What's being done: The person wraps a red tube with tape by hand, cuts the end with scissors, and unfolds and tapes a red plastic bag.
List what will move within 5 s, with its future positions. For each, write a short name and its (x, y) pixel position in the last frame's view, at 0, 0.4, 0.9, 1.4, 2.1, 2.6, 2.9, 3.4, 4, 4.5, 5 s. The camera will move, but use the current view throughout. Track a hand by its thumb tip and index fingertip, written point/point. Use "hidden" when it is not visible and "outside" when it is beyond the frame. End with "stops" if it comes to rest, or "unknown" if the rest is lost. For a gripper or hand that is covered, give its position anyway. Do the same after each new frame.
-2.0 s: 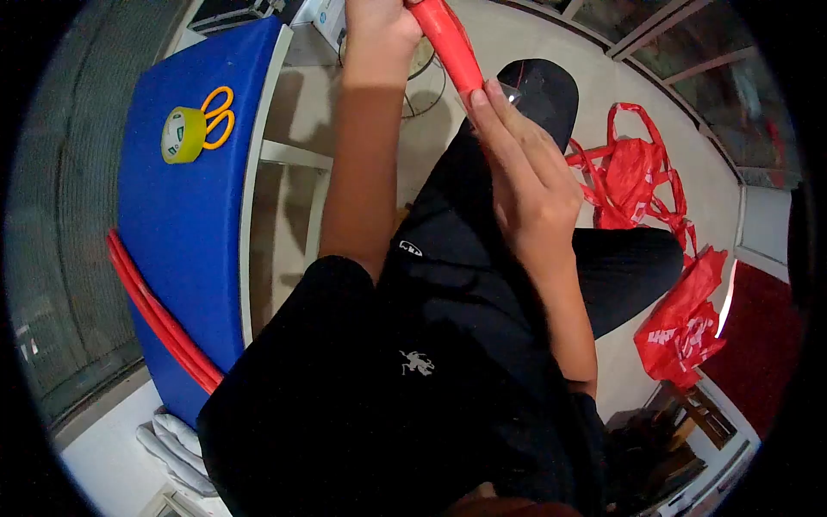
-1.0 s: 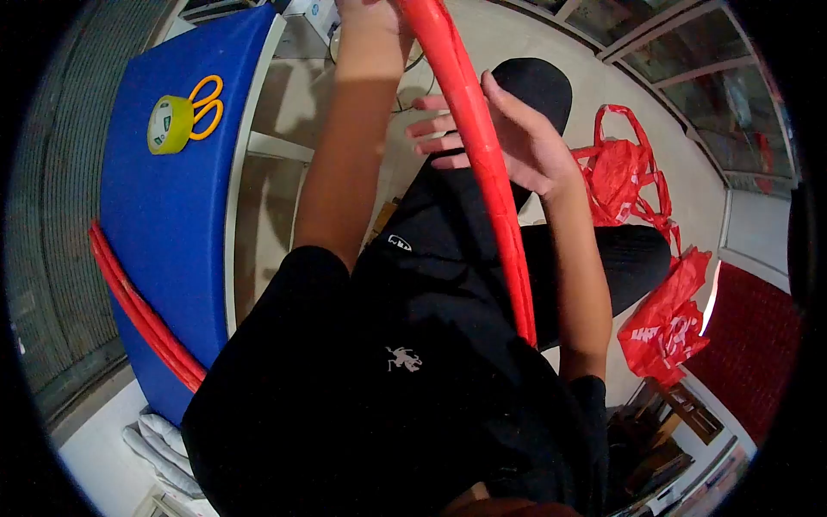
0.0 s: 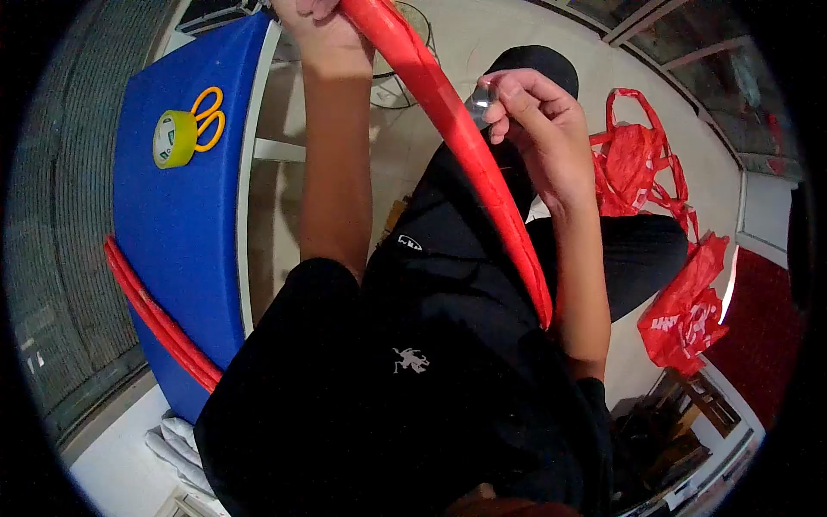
red plastic-wrapped tube: (459, 132) (464, 131) (466, 130) (468, 125) (475, 128) (481, 114) (457, 67) (482, 127) (447, 54) (384, 67) (447, 105)
right hand: (506, 85)/(484, 81) (470, 103)/(495, 77) (511, 73)/(502, 71) (506, 53)/(485, 67) (516, 70)/(498, 70) (493, 85)/(503, 82) (453, 118)/(466, 88) (491, 85)/(490, 68) (452, 116)/(482, 115) (466, 183)/(463, 206) (521, 223)/(494, 238)

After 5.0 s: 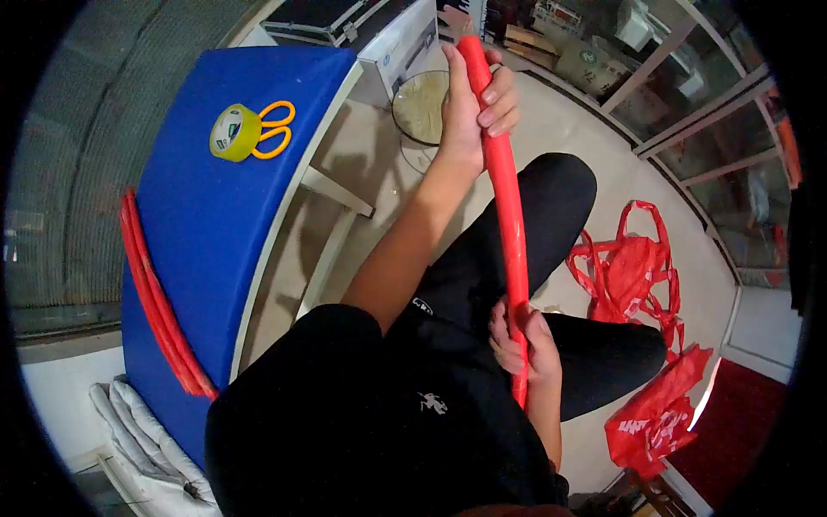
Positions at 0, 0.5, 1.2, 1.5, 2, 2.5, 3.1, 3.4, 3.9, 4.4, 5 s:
red plastic-wrapped tube: (509, 213) (504, 251) (501, 258) (498, 260) (497, 260) (492, 265) (486, 260) (478, 255) (489, 286) stops
yellow tape roll: (235, 132) (235, 132) (235, 132) (235, 132) (235, 132) (235, 132) (235, 132) (235, 132) (245, 139) (448, 236) (465, 206)
left hand: (440, 48)/(499, 60) (464, 108)/(482, 113) (461, 113)/(472, 115) (457, 116)/(466, 114) (443, 120)/(466, 116) (457, 153)/(464, 152) (451, 147)/(471, 142) (307, 129)/(307, 127) (257, 171)/(243, 147) (420, 305)/(414, 281) (464, 266)/(468, 192)
right hand: (532, 314)/(506, 322) (518, 324)/(520, 330) (509, 338)/(522, 338) (512, 337)/(515, 346) (515, 333)/(507, 339) (442, 444)/(433, 415) (486, 221)/(500, 190) (473, 213)/(490, 186) (485, 196)/(497, 163) (490, 255)/(492, 195) (503, 238)/(505, 195)

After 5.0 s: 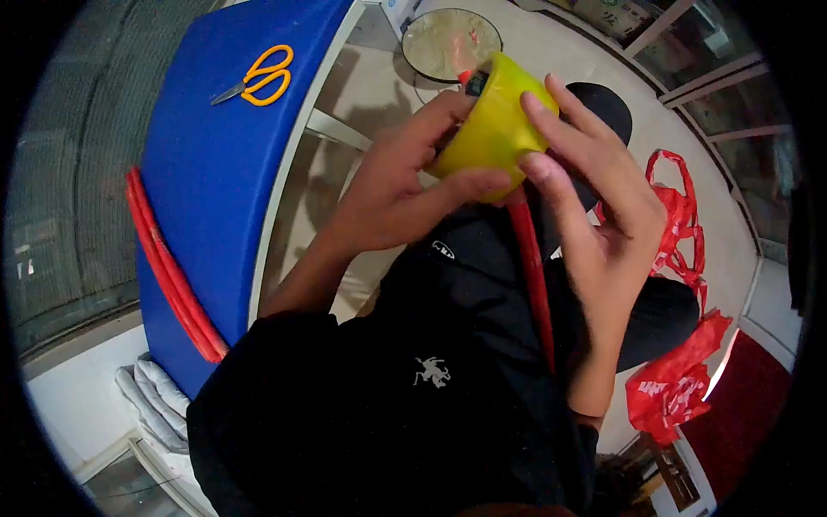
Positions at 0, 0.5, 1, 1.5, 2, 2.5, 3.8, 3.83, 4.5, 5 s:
yellow tape roll: (495, 129) (537, 138) (537, 110) (528, 111) (524, 99) (531, 101) (525, 88) (525, 89) (529, 123) (516, 218)
left hand: (500, 199)/(500, 111) (456, 94)/(540, 88) (489, 34)/(527, 81) (480, 78)/(518, 62) (516, 99)/(510, 47) (526, 113)/(503, 61) (528, 122)/(508, 67) (533, 137)/(518, 79) (514, 164)/(526, 120) (456, 210)/(483, 182)
right hand: (546, 165)/(549, 110) (543, 210)/(554, 130) (537, 198)/(583, 136) (571, 156)/(583, 132) (583, 145)/(595, 136) (552, 152)/(587, 137) (562, 144)/(570, 143) (568, 141)/(572, 143) (572, 157)/(596, 124) (736, 162)/(725, 151)

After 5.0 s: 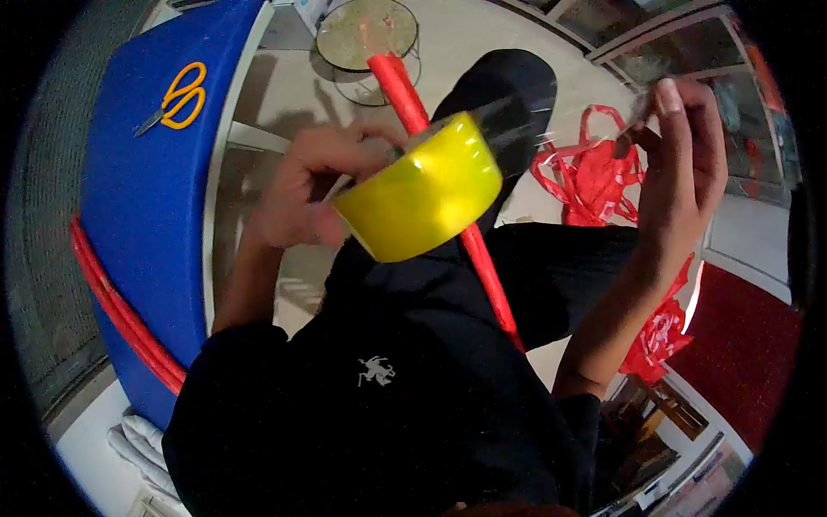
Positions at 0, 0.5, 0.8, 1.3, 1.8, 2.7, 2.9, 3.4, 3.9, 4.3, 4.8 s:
yellow tape roll: (419, 187) (429, 261) (414, 321) (455, 344) (451, 350) (157, 161) (157, 169) stops
clear tape strip: hidden hidden hidden hidden hidden (573, 253) (532, 239) (566, 247) (489, 228) (456, 176) (408, 94)
left hand: (361, 192)/(391, 160) (408, 324)/(419, 267) (407, 358)/(463, 295) (418, 415)/(442, 403) (425, 355)/(450, 346) (158, 151)/(151, 137) (271, 116)/(320, 103) (517, 269)/(531, 247) (430, 226)/(418, 209) (396, 182)/(381, 177) (387, 117)/(380, 104)
right hand: (667, 93)/(653, 86) (765, 205)/(759, 176) (763, 324)/(772, 297) unknown

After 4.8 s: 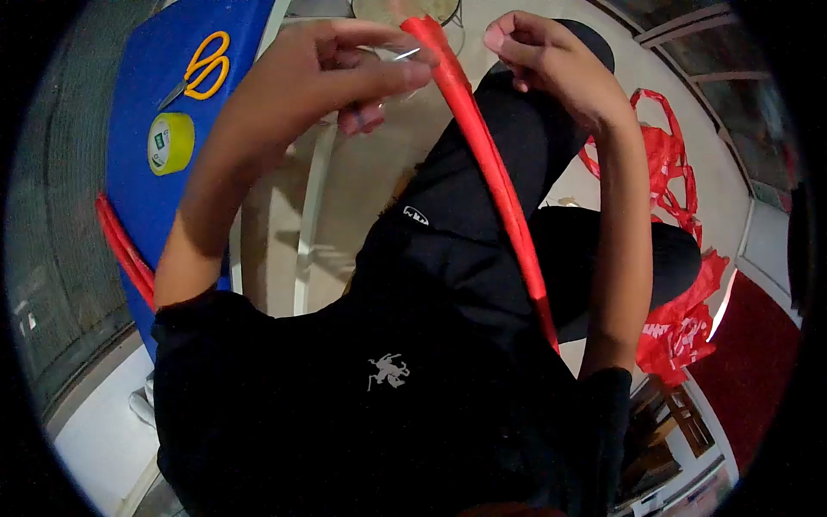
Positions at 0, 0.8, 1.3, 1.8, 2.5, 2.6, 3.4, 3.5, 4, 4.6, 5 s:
red plastic-wrapped tube: (495, 174) (500, 191) (530, 174) (521, 180) (510, 154) (516, 152) (500, 159) (492, 165) (513, 165) (517, 165) (571, 155)
clear tape strip: (446, 54) (412, 57) (414, 75) (413, 90) (419, 87) (422, 93) (435, 79) (438, 89) (464, 89) (474, 98) (524, 117)
left hand: (418, 77)/(412, 64) (425, 73)/(415, 62) (404, 102)/(408, 73) (395, 110)/(402, 79) (386, 113)/(400, 79) (387, 113)/(399, 78) (417, 97)/(432, 77) (425, 109)/(440, 94) (450, 105)/(461, 86) (473, 113)/(476, 93) (472, 120)/(469, 105)
right hand: (492, 41)/(486, 43) (441, 68)/(427, 71) (469, 46)/(443, 50) (483, 34)/(448, 55) (500, 162)/(510, 161) (506, 162)/(513, 161) (527, 226)/(498, 226) (527, 227)/(493, 239) (521, 201)/(517, 186) (521, 185)/(513, 187) (593, 181)/(539, 242)

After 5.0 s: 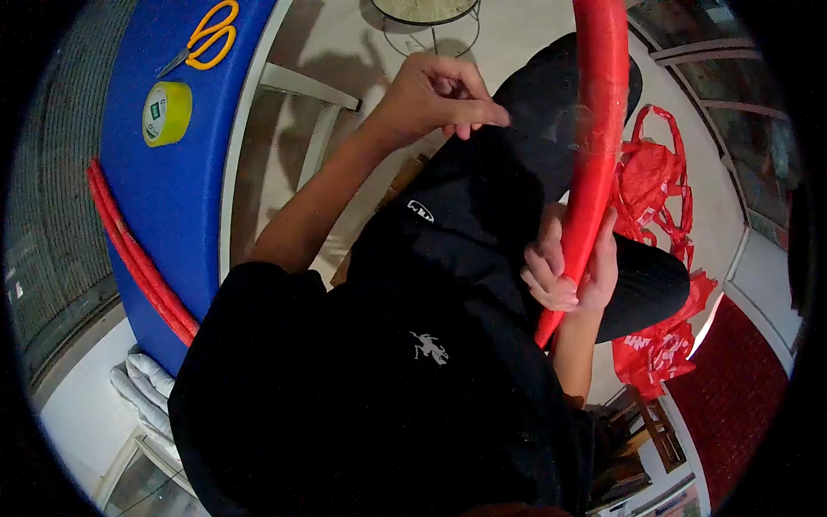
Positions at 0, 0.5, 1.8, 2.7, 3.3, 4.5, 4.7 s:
red plastic-wrapped tube: (593, 174) (559, 154) (526, 152) (663, 262) (480, 215) (487, 140) (484, 109)
clear tape strip: (545, 125) (530, 86) hidden hidden hidden hidden hidden
left hand: (492, 121)/(489, 105) (503, 54)/(515, 63) (489, 24)/(535, 26) (563, 221)/(577, 183) (414, 144)/(422, 122) (481, 74)/(499, 28) (455, 30)/(516, 8)
right hand: (612, 204)/(550, 259) (578, 172)/(526, 203) (558, 162)/(511, 203) (745, 380)/(751, 356) (566, 304)/(572, 317) (513, 226)/(506, 234) (532, 225)/(497, 240)

